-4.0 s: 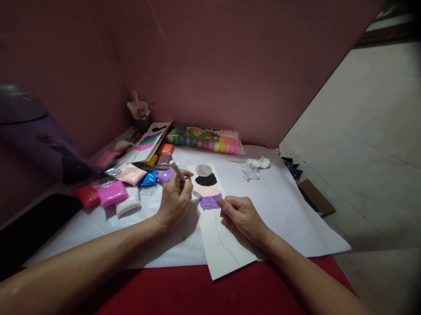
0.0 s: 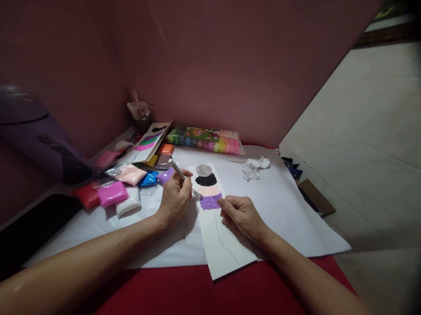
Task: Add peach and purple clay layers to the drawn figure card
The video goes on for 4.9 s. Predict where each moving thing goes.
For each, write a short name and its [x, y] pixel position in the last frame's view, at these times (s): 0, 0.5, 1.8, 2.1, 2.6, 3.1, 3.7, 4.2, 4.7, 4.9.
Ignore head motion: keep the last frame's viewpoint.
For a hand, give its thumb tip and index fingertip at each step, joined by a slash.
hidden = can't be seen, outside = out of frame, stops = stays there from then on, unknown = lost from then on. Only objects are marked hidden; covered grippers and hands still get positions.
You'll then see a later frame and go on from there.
metal fork with white handle: [184, 179] [186, 181] [185, 180] [189, 184] stops
left hand: [190, 177]/[191, 176] [192, 177]/[194, 177] [191, 179]/[192, 176] [194, 181]/[196, 180] [196, 184]/[199, 183] [194, 185]/[196, 183] [194, 185]/[197, 184] [193, 185]/[196, 183] [191, 185]/[195, 183] [194, 187]/[199, 185]

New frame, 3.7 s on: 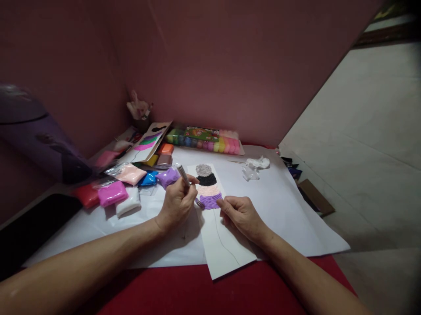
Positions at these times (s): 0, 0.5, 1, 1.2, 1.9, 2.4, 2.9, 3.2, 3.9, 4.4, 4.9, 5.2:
metal fork with white handle: [188, 186] [188, 184] [187, 186] [189, 187] [200, 201] [246, 185] [236, 190] [233, 191] [234, 190] stops
left hand: [194, 185]/[197, 184] [193, 185]/[196, 183] [191, 185]/[195, 183] [194, 187]/[199, 185] [206, 201]/[213, 199] [225, 239]/[217, 238] [216, 248]/[223, 241] [217, 247]/[222, 242] [217, 248]/[222, 242] [216, 248]/[222, 241] [216, 248]/[223, 240] [216, 247]/[220, 242]
right hand: [217, 199]/[224, 218] [217, 200]/[224, 219] [217, 200]/[224, 219] [217, 200]/[224, 219] [219, 206]/[215, 205] [229, 193]/[230, 201] [221, 197]/[223, 199] [218, 198]/[221, 200] [219, 199]/[221, 201] [220, 198]/[222, 201] stops

